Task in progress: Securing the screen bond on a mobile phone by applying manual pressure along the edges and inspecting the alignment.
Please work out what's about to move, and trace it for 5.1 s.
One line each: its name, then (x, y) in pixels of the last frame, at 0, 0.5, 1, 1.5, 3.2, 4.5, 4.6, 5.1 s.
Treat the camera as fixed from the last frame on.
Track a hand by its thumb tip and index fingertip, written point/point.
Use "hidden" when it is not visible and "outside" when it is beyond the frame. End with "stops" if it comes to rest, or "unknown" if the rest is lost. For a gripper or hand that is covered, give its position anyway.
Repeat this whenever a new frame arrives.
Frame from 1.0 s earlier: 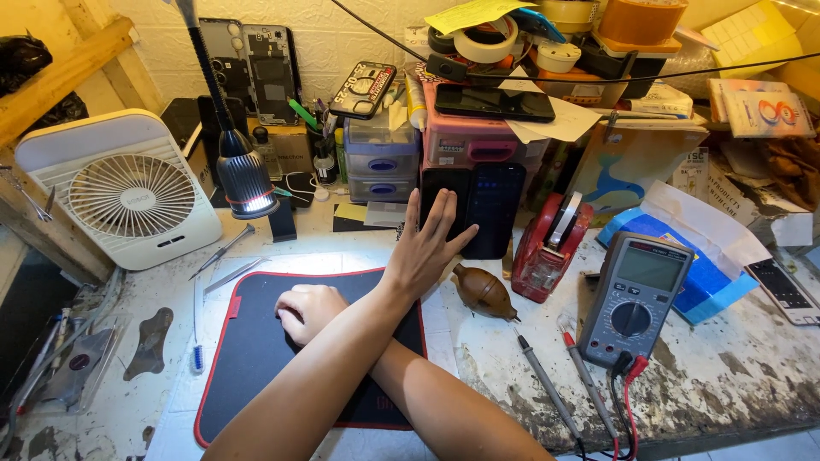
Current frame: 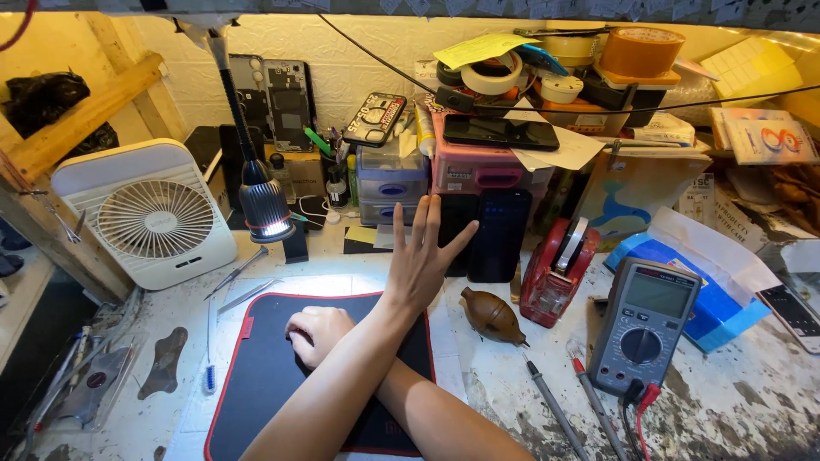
black smartphone: hidden hidden hidden hidden (329, 81) (325, 311) (322, 302) (343, 332)
left hand: (440, 243)/(476, 221) (434, 263)/(463, 245) (353, 267)/(369, 267) (320, 282)/(319, 293) (313, 274)/(314, 290) (330, 280)/(335, 289) (322, 280)/(326, 289) (345, 309)/(340, 318)
right hand: (293, 334)/(290, 330) (294, 335)/(290, 333) (315, 315)/(311, 320) (348, 239)/(337, 248) (341, 54)/(350, 59) (335, 273)/(361, 310) (327, 215)/(364, 269) (306, 160)/(328, 172)

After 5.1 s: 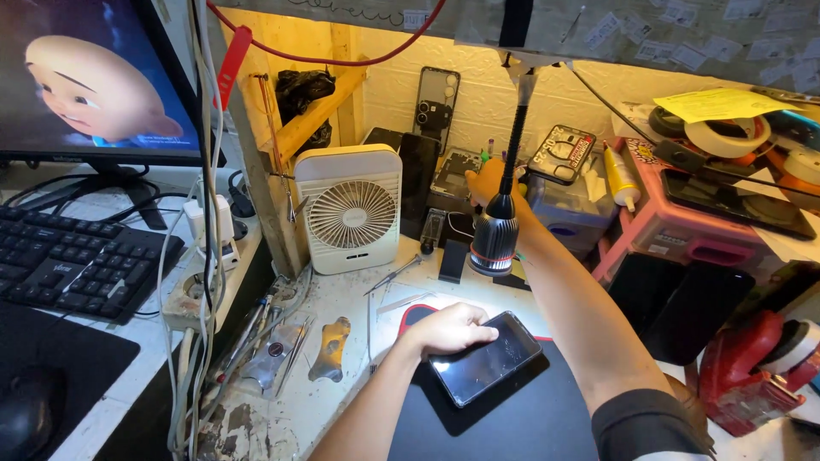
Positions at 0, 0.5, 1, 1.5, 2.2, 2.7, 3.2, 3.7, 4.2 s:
gray disassembled phone chassis: (456, 173) (456, 173) (470, 112) stops
small clear bottle with black cap: (432, 230) (432, 230) (432, 230) (432, 230) (432, 230) (432, 234) (436, 223) (440, 212) (444, 202)
right hand: (463, 172)/(481, 188) (468, 170)/(479, 180) (485, 135)/(486, 148) (484, 139)/(483, 144) (482, 130)/(486, 138) (427, 235)/(422, 227) (429, 249)/(422, 248) (427, 249)/(427, 250) (443, 195)/(434, 190)

